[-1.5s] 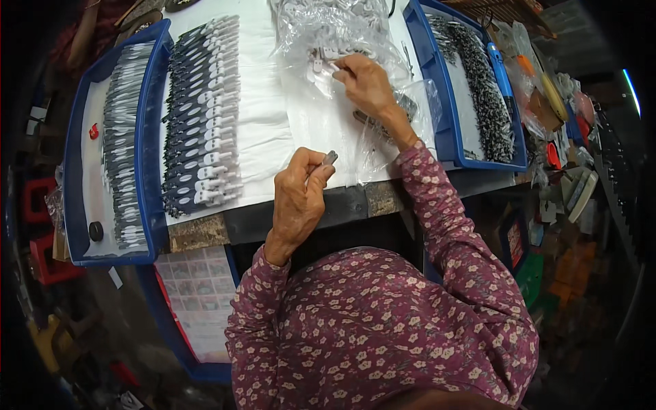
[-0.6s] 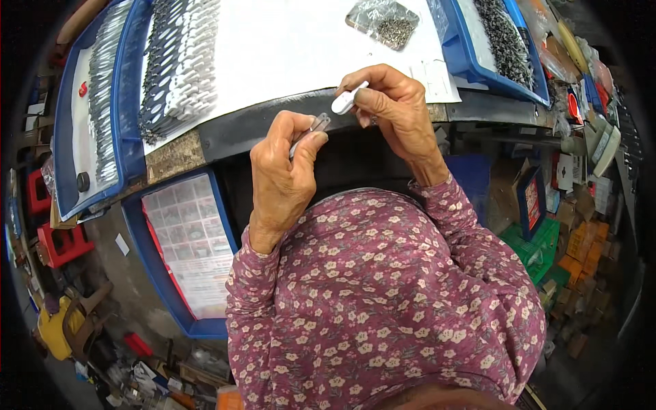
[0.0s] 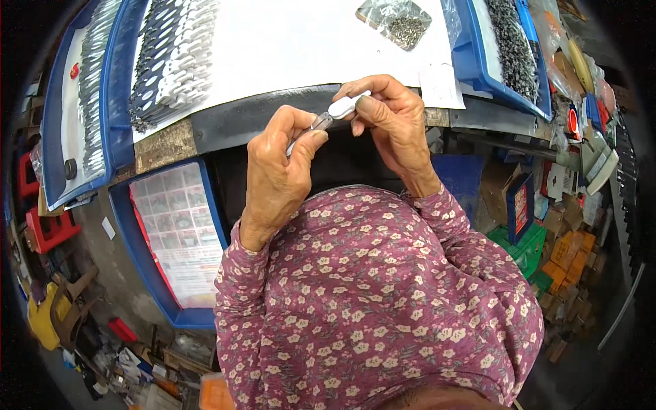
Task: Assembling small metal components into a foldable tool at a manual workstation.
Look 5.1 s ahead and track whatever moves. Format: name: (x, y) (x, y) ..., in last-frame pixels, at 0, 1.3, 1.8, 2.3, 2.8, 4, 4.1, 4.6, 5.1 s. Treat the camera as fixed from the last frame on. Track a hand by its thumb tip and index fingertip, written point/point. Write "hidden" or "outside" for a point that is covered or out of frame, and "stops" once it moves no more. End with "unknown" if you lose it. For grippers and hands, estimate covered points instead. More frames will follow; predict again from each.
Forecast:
pair of metal compass legs: (311, 129) (312, 192) hidden hidden hidden (304, 163) (300, 162) (305, 151) (328, 138)
white plastic compass head: (345, 106) (331, 186) (340, 217) (345, 221) (345, 215) (323, 150) (321, 145) (330, 131) (345, 124)
left hand: (317, 131)/(314, 130) (318, 195)/(317, 187) (336, 226)/(329, 215) (342, 227)/(336, 218) (341, 222)/(334, 216) (317, 161)/(316, 153) (316, 157)/(314, 149) (330, 144)/(324, 137) (341, 136)/(340, 129)
right hand: (365, 97)/(351, 91) (344, 187)/(334, 176) (349, 224)/(343, 210) (348, 231)/(351, 219) (349, 224)/(347, 212) (404, 42)/(400, 36) (410, 30)/(406, 25) (400, 30)/(402, 27) (399, 29)/(400, 26)

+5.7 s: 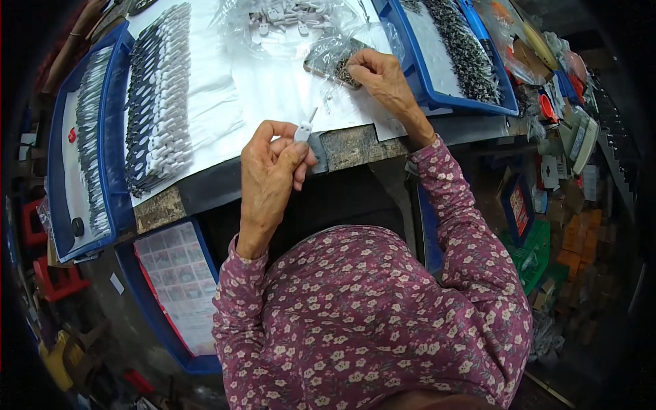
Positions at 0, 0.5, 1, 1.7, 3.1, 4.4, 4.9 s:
white plastic compass head: (303, 131) (298, 116) (297, 115) (298, 126) stops
tiny metal screw: (347, 68) (307, 111) (304, 112) hidden hidden hidden hidden
tiny metal nut: hidden hidden hidden hidden (337, 79) (306, 119) hidden
left hand: (302, 140)/(301, 135) (298, 125)/(295, 122) (295, 128)/(291, 125) (298, 132)/(294, 130) stops
right hand: (352, 69)/(352, 72) (312, 113)/(314, 115) (308, 115)/(311, 117) (358, 70)/(360, 67) (341, 79)/(340, 83) (309, 117)/(313, 116) unknown

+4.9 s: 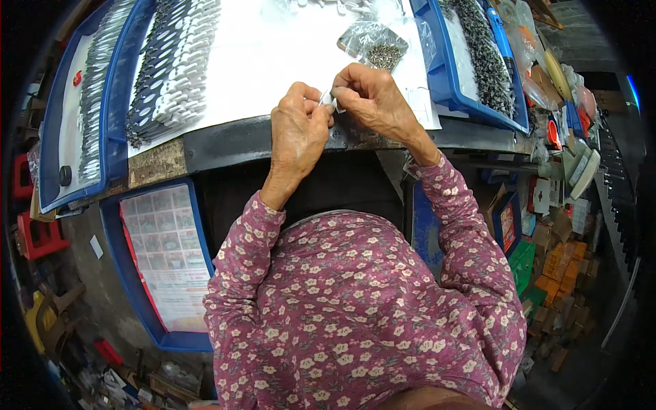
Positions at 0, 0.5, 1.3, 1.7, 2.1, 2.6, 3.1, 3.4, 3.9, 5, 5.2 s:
pair of metal compass legs: (317, 109) hidden hidden (310, 130) (304, 133) (304, 135) (299, 137) (290, 124) (276, 107) (229, 12) (232, 5)
white plastic compass head: (326, 97) (325, 99) (323, 102) (325, 109) (322, 113) (322, 114) (317, 115) (309, 111) (296, 107) outside outside
left hand: (326, 107)/(321, 106) (324, 107)/(321, 105) (324, 103)/(319, 113) (321, 105)/(318, 119) (316, 106)/(314, 119) (315, 110)/(312, 121) (314, 111)/(310, 124) (308, 113)/(303, 121) (293, 113)/(295, 103) (271, 101)/(275, 80) (272, 101)/(276, 82)

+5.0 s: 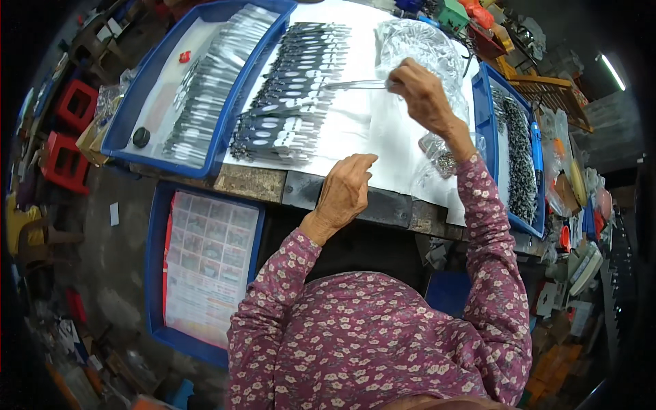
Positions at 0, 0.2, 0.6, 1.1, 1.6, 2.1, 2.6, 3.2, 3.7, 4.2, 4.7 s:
pair of metal compass legs: (354, 85) (357, 80) (321, 34) (307, 29) hidden hidden hidden hidden hidden hidden hidden
white plastic compass head: (390, 84) (391, 82) (348, 35) (331, 30) hidden hidden hidden hidden hidden hidden hidden
left hand: (364, 173)/(372, 157) (365, 173)/(373, 159) (365, 176)/(372, 164) (366, 176)/(372, 164) (365, 174)/(373, 163) (365, 174)/(373, 162) (363, 174)/(373, 159) (364, 172)/(367, 165) (361, 172)/(364, 167) (360, 174)/(368, 169) (240, 141)/(252, 128)
right hand: (392, 86)/(397, 82) (397, 84)/(399, 78) (351, 41)/(358, 37) (336, 33)/(340, 28) (319, 73)/(316, 73) (296, 108)/(302, 98) (309, 119)/(313, 108) (344, 125)/(344, 118) (332, 123)/(330, 117) (355, 137)/(354, 132) (509, 355)/(505, 336)

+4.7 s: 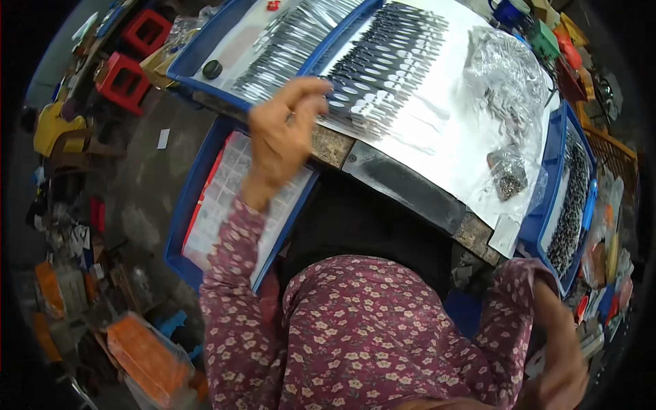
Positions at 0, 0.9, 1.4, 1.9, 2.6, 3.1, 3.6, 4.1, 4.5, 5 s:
metal compass leg with needle tip: hidden (251, 84) (254, 88) (240, 86) (227, 30) (360, 126) (426, 194) (440, 157) (456, 170) (436, 203)
metal compass leg with lead holder: hidden hidden hidden hidden hidden hidden hidden hidden (498, 197) (449, 207)
left hand: (310, 100)/(325, 90) (234, 88)/(238, 80) (239, 88)/(237, 82) (224, 81)/(218, 82) (192, 46)/(197, 51) (331, 103)/(322, 102) (423, 167)/(410, 158) (445, 164)/(445, 159) (460, 180)/(460, 170) (452, 181)/(448, 180)
right hand: (501, 392)/(504, 372) outside outside (477, 245)/(484, 243) (567, 175)/(562, 179) (538, 175)/(541, 164) (541, 180)/(540, 171) (583, 183)/(585, 176) (493, 194)/(498, 186) (450, 197)/(456, 171)

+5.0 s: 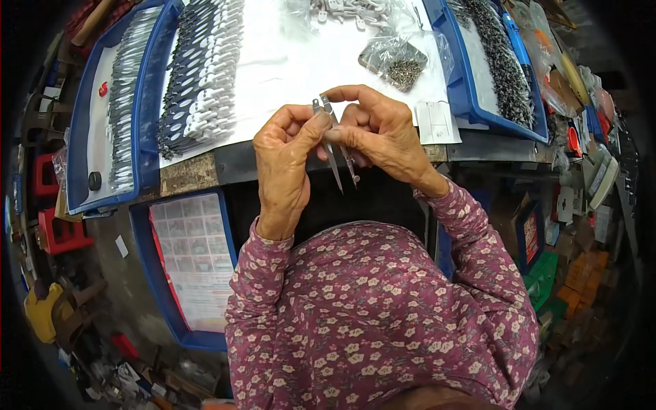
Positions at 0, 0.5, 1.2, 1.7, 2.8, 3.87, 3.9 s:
metal compass leg with needle tip: (328, 147) (334, 148) (326, 158) (327, 101) (321, 113) (306, 130) (306, 131)
metal compass leg with lead holder: (341, 141) (341, 146) (331, 160) (331, 100) (325, 114) (311, 130) (311, 131)
left hand: (323, 115)/(322, 116) (325, 115)/(322, 119) (325, 128)/(325, 130) (333, 110)/(328, 107) (324, 120)/(317, 119) (310, 133)/(306, 128) (310, 133)/(306, 129)
right hand: (333, 132)/(326, 101) (331, 133)/(324, 103) (339, 120)/(323, 117) (335, 102)/(328, 97) (332, 16)/(322, 9) (346, 117)/(333, 103) (346, 118)/(334, 104)

